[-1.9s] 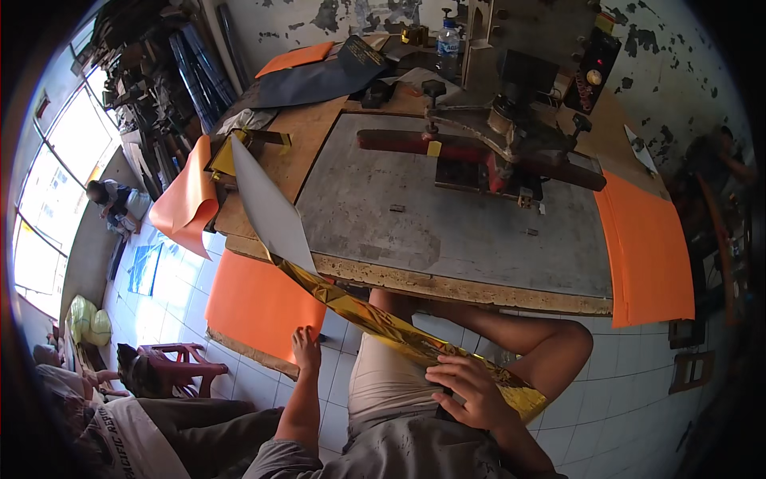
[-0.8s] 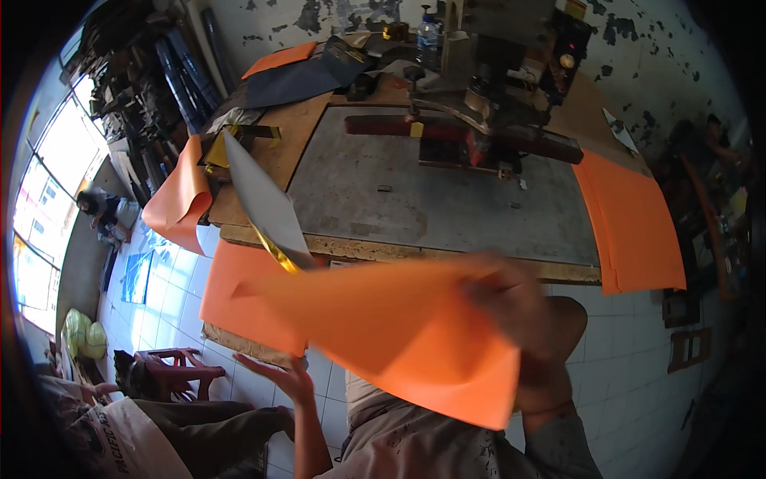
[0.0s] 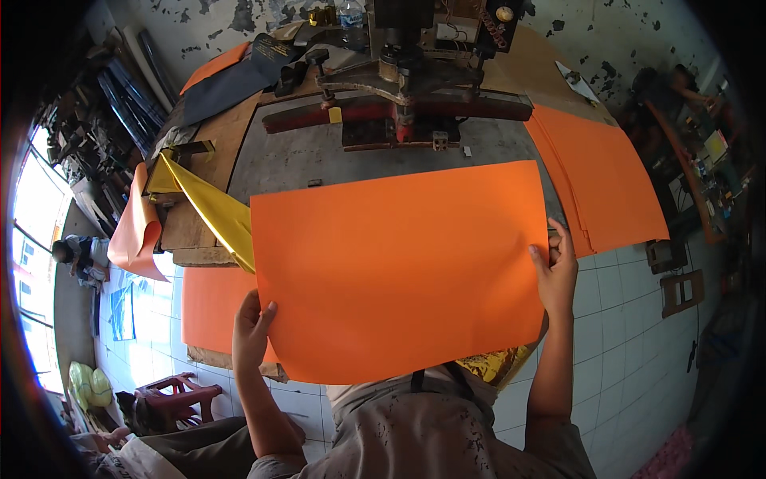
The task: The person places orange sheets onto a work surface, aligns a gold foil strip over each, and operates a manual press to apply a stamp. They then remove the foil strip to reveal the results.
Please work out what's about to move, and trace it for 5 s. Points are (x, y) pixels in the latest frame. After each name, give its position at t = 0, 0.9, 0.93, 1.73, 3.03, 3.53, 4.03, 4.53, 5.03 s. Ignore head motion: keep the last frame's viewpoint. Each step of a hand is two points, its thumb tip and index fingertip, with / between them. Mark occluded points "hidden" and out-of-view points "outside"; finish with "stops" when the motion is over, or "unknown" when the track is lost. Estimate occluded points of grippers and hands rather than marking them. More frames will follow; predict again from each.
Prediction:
orange sheet: (401, 273) (409, 293) (409, 294) (404, 292) (403, 431) (372, 424) (368, 435) (411, 328) (386, 210)
left hand: (270, 301)/(274, 294) (297, 304)/(297, 284) (297, 298)/(299, 279) (282, 275)/(283, 262) (202, 404)/(209, 409) (188, 424)/(193, 437) (172, 411)/(182, 419) (188, 317)/(189, 307) (241, 196)/(244, 191)
right hand: (532, 246)/(547, 223) (483, 250)/(515, 219) (484, 250)/(515, 219) (523, 261)/(552, 237) outside (439, 449)/(406, 419) (490, 433)/(478, 409) (583, 325)/(578, 311) (517, 194)/(515, 176)

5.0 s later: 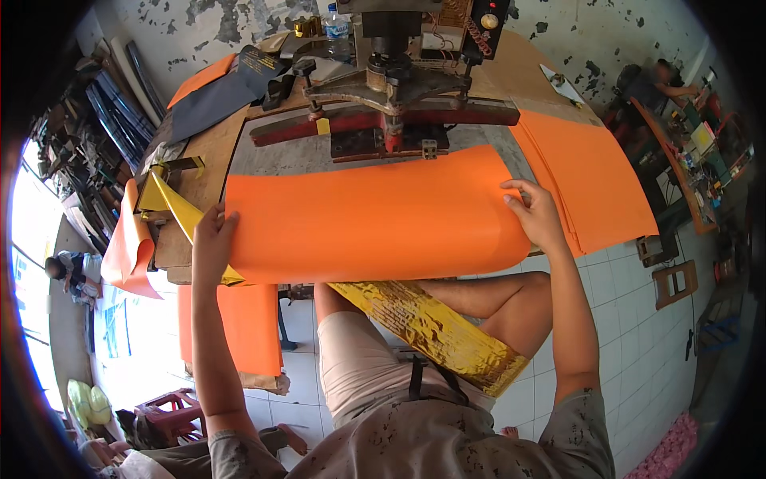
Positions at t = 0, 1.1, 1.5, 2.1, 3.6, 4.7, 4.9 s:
orange sheet: (377, 222) (308, 153) (314, 151) (319, 134) stops
left hand: (233, 212)/(235, 207) (226, 113)/(225, 115) (234, 118)/(230, 115) (286, 220)/(277, 200) (299, 222)/(291, 197) stops
right hand: (505, 200)/(503, 182) (441, 116)/(443, 108) (444, 117)/(443, 110) (457, 204)/(455, 177) stops

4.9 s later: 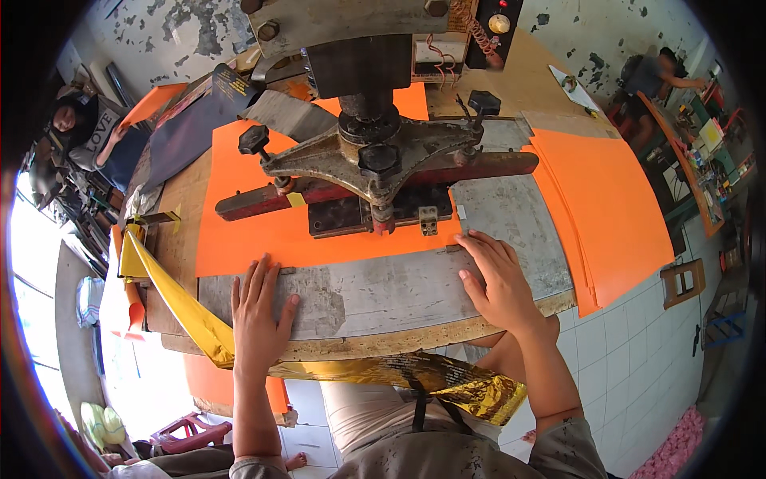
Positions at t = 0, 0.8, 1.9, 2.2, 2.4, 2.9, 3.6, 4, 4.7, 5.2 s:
orange sheet: (293, 198) (256, 188) stops
gold foil strip: (335, 370) (335, 370) (339, 396) (358, 331) (358, 293) (356, 243) (356, 229) (356, 230) (346, 237) (327, 248)
left hand: (289, 298)/(271, 267) (283, 305)/(265, 278) (204, 333)/(187, 300) (209, 291)/(201, 262) (217, 276)/(208, 247) (228, 254)/(217, 229) unknown
right hand: (465, 274)/(463, 238) (466, 287)/(466, 262) (554, 422)/(560, 412) (596, 326)/(600, 330) (595, 268)/(599, 277) (554, 185)/(562, 190) (546, 171)/(551, 173) (546, 170)/(551, 173) (548, 170)/(554, 171) (505, 268)/(516, 244)

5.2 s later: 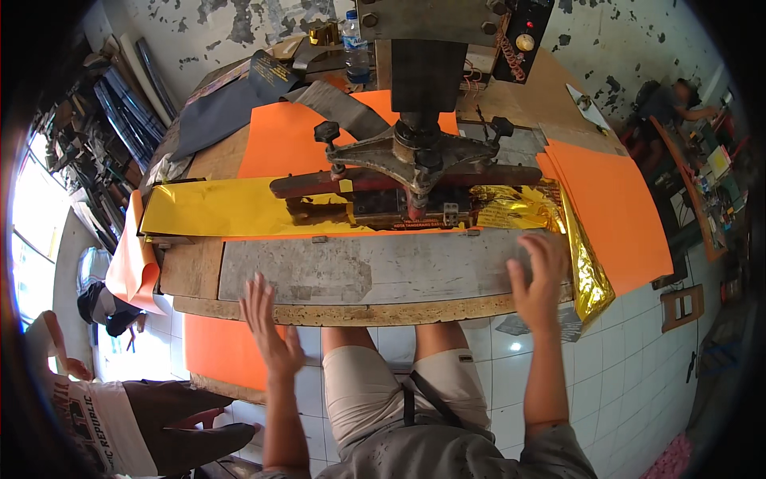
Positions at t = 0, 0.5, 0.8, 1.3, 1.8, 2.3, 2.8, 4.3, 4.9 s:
gold foil strip: (359, 212) (359, 212) (359, 212) (376, 222) (371, 238) (360, 327) (348, 344) (287, 387) (274, 411)
left hand: (291, 320)/(268, 283) (331, 327)/(302, 307) (330, 327)/(303, 305) unknown
right hand: (518, 256)/(529, 235) (496, 266)/(507, 238) (494, 262)/(499, 234) (492, 248)/(494, 221) (504, 242)/(506, 215) (494, 373)/(500, 347) (461, 421)/(459, 408) (425, 401)/(427, 385) (446, 371)/(449, 345)

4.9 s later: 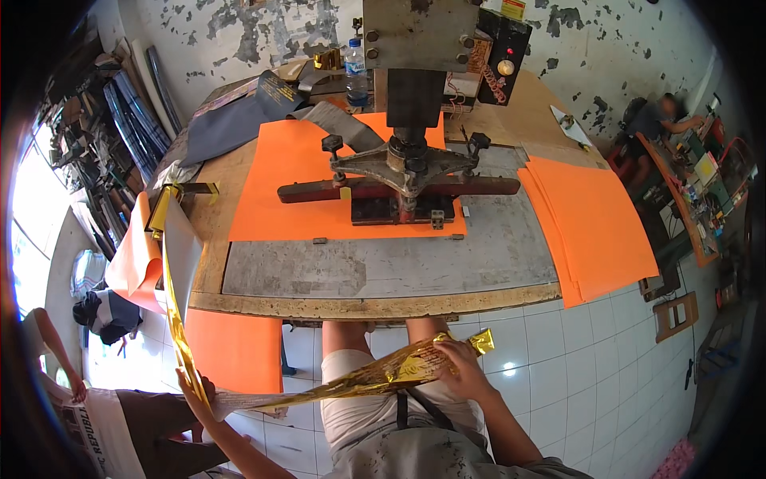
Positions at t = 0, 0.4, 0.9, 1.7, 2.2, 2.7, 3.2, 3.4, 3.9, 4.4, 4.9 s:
orange sheet: (311, 174) (311, 174) (311, 174) (326, 187) (328, 183) (351, 289) (358, 301) (359, 300) stops
gold foil strip: (269, 401) (271, 390) (227, 282) stops
left hand: (177, 369)/(193, 369) (198, 369)/(199, 366) (225, 284)/(217, 271) (250, 210)/(233, 200) (240, 197)/(234, 189) (218, 325)/(208, 305) (220, 350)/(210, 333) (221, 350)/(211, 332) (229, 350)/(207, 328) (386, 375)/(398, 354) (386, 381)/(392, 372)
right hand: (436, 372)/(438, 347) (505, 338)/(502, 333) (501, 262)/(506, 253) (454, 208)/(462, 200) (460, 198)/(462, 190) (483, 315)/(485, 310) (481, 348)/(481, 320) (481, 347)/(479, 320) (479, 334)/(479, 310) stops

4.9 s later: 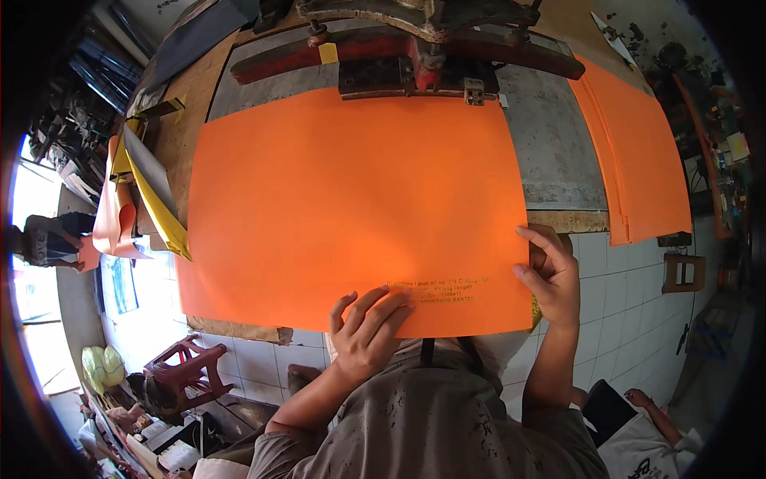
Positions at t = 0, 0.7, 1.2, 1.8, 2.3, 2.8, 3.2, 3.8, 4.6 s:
orange sheet: (357, 213) (408, 241) (540, 262) (635, 150) (642, 153) stops
orange sheet: (231, 321) (231, 321) (231, 321) (231, 321) (223, 286) (219, 285) (218, 282) (235, 392) (386, 460)
left hand: (396, 318)/(404, 309) (257, 319)/(227, 301) (410, 358)/(394, 316) (408, 363)/(424, 353) (280, 277)/(261, 270) (257, 276)/(257, 284) (225, 304)/(230, 312) (254, 348)/(248, 336) (213, 427)/(209, 403)
right hand: (517, 266)/(520, 230) (558, 290)/(560, 246) (674, 272)/(677, 236) (647, 177)/(658, 164) (642, 194)/(657, 173) (523, 272)/(542, 234) (317, 370)/(298, 343) (286, 375)/(256, 359) (569, 413)/(507, 432)

